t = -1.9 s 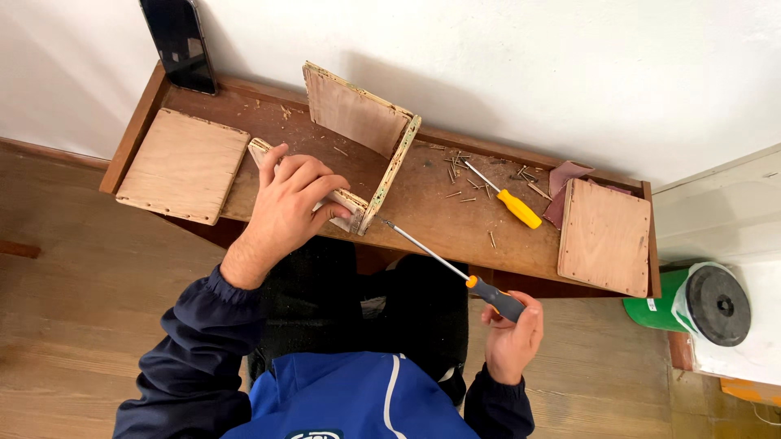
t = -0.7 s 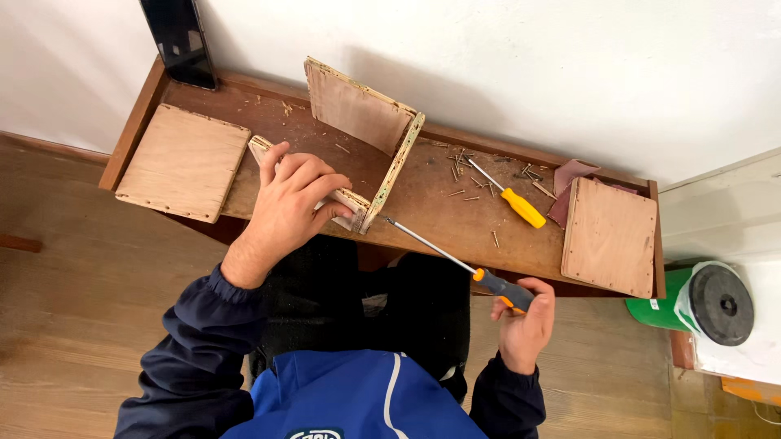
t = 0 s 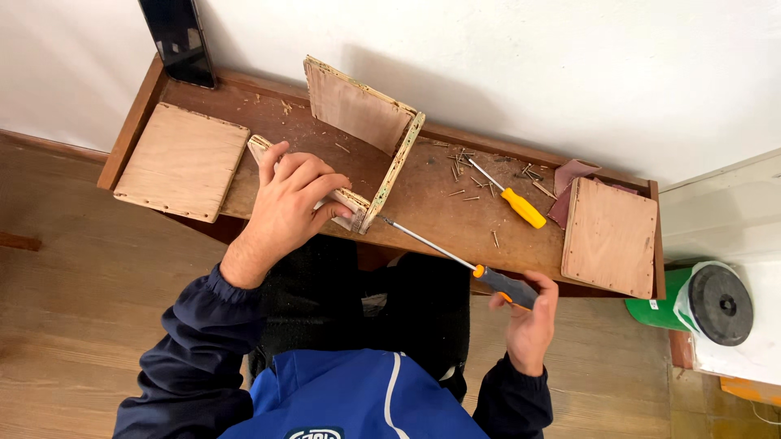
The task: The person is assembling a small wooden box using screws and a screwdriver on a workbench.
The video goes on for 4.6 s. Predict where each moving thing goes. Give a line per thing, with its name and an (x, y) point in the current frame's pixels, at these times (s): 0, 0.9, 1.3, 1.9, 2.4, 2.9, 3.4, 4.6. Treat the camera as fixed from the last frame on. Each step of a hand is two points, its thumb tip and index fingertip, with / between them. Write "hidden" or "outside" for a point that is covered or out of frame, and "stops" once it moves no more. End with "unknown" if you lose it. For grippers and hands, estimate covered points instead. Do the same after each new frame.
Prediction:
right hand: (545, 296)/(526, 278) (527, 304)/(532, 271) (527, 303)/(526, 279) (527, 300)/(524, 283) (522, 301)/(524, 279) (529, 300)/(525, 278) (529, 303)/(523, 278) (524, 306)/(531, 275)

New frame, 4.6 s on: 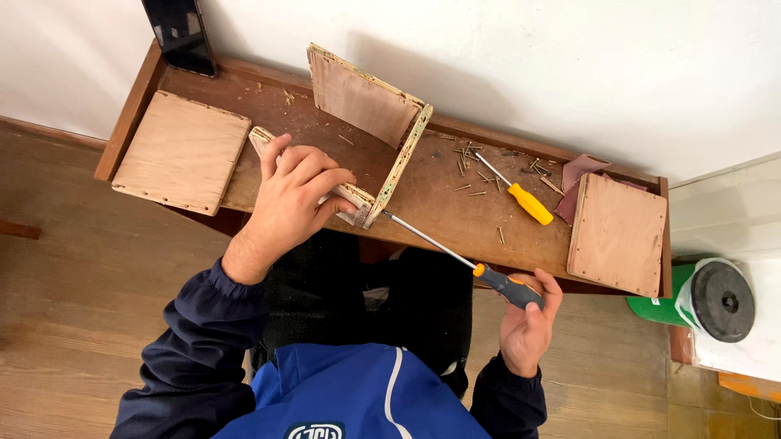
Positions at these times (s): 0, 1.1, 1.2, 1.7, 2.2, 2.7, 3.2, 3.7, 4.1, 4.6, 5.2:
gray and orange screwdriver: (483, 272) (482, 270) (483, 272) (482, 271) (484, 274) (484, 273) (484, 273) (485, 270) (483, 273) (568, 295) (584, 311)
left hand: (361, 202)/(350, 180) (360, 201)/(349, 181) (362, 200)/(350, 181) (362, 201)/(349, 181) (360, 200)/(349, 180) (360, 198)/(346, 183) (356, 195)/(347, 182) (356, 194)/(347, 181) (357, 195)/(348, 181) (413, 252)/(412, 243) (501, 156)/(495, 162)
right hand: (530, 305)/(537, 274) (526, 302)/(537, 274) (534, 301)/(531, 276) (523, 303)/(537, 274) (520, 306)/(540, 280) (517, 304)/(533, 286) (524, 297)/(516, 286) (518, 299)/(536, 288) (524, 299)/(522, 287) (604, 329)/(587, 317) (621, 350)/(598, 337)

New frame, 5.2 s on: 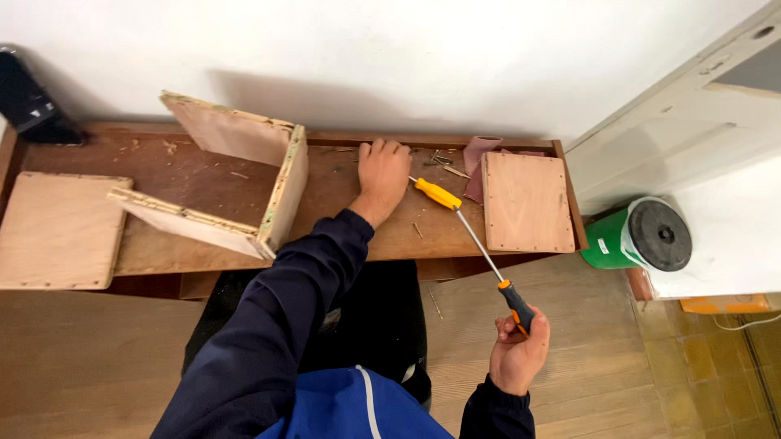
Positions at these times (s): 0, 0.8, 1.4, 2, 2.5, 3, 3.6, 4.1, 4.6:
gray and orange screwdriver: (505, 288) (474, 291) (451, 292) (429, 298) (412, 298) (407, 295) (399, 290) stops
small metal screw: hidden (385, 221) (352, 233) (323, 257) (307, 254) (303, 253) (294, 249) stops
left hand: (406, 154)/(403, 161) (382, 219)/(393, 217) (344, 230)/(356, 231) (317, 256)/(326, 251) (310, 259)/(317, 253) (299, 255)/(311, 255) (292, 251)/(308, 248) (225, 262)/(233, 256) (150, 205)/(157, 189)
right hand: (541, 318)/(522, 310) (515, 311)/(503, 306) (491, 310)/(485, 303) (466, 315)/(464, 304) (451, 315)/(446, 304) (444, 310)/(440, 301) (436, 305)/(432, 296) (440, 306)/(428, 295) (438, 313)/(432, 294)

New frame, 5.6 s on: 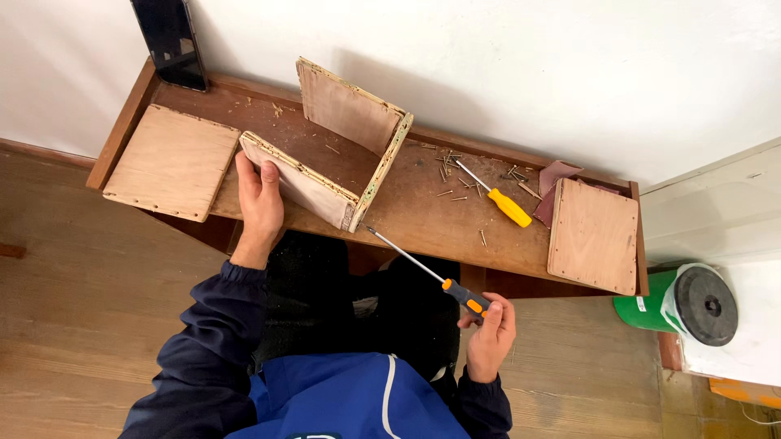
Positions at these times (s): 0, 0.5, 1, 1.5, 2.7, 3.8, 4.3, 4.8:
right hand: (499, 305)/(483, 298) (502, 310)/(490, 289) (488, 310)/(499, 290) (495, 304)/(491, 284) (484, 305)/(499, 278) (491, 303)/(506, 278) (492, 302)/(503, 277) (489, 300)/(495, 275)

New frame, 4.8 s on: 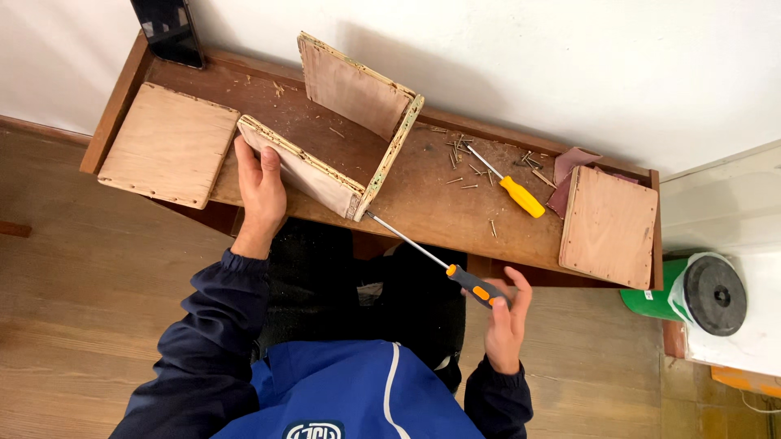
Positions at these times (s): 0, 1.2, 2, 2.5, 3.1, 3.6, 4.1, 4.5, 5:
gray and orange screwdriver: (455, 273) (457, 271) (460, 273) (460, 272) (458, 275) (515, 288) (559, 298) (567, 307) (519, 288)
left hand: (267, 151)/(265, 137) (268, 151)/(267, 142) (268, 152)/(268, 143) (269, 153)/(267, 139) (269, 153)/(264, 136) (283, 224)/(292, 227) (524, 182)/(518, 183) (517, 163)/(512, 165) (461, 198)/(462, 201)
right hand: (499, 297)/(506, 270) (502, 301)/(517, 276) (502, 301)/(512, 283) (495, 298)/(502, 288) (491, 298)/(498, 290) (555, 312)/(544, 310) (597, 333)/(581, 329) (602, 344)/(583, 337) (558, 315)/(544, 310)

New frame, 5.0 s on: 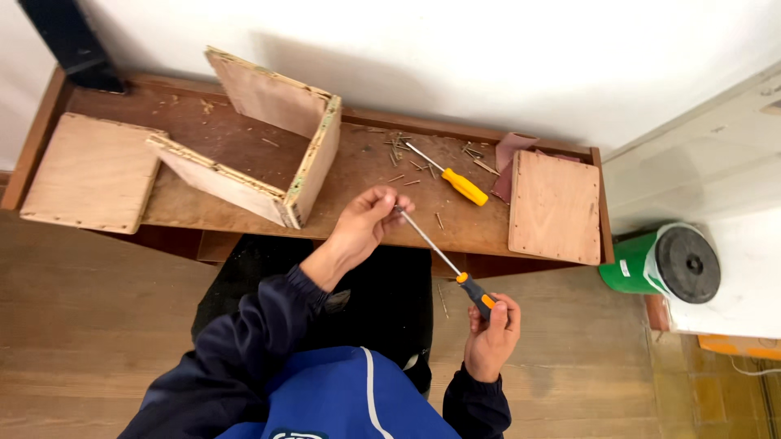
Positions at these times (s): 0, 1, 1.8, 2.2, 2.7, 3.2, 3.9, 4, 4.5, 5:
gray and orange screwdriver: (465, 280) (419, 286) (414, 282) (419, 276) (413, 277) (413, 273) stops
small metal screw: (395, 207) (328, 227) (304, 220) (318, 218) (314, 220) stops
left hand: (392, 197)/(393, 201) (322, 226)/(335, 225) (304, 223)/(329, 221) (175, 194)/(149, 173) (201, 184)/(186, 154) stops
right hand: (503, 303)/(491, 299) (443, 312)/(455, 299) (441, 305)/(451, 292) (451, 299)/(458, 286) (445, 296)/(449, 287) (454, 297)/(454, 279) (463, 280)/(462, 267) (452, 287)/(462, 267) (461, 284)/(462, 267) (456, 290)/(462, 276)

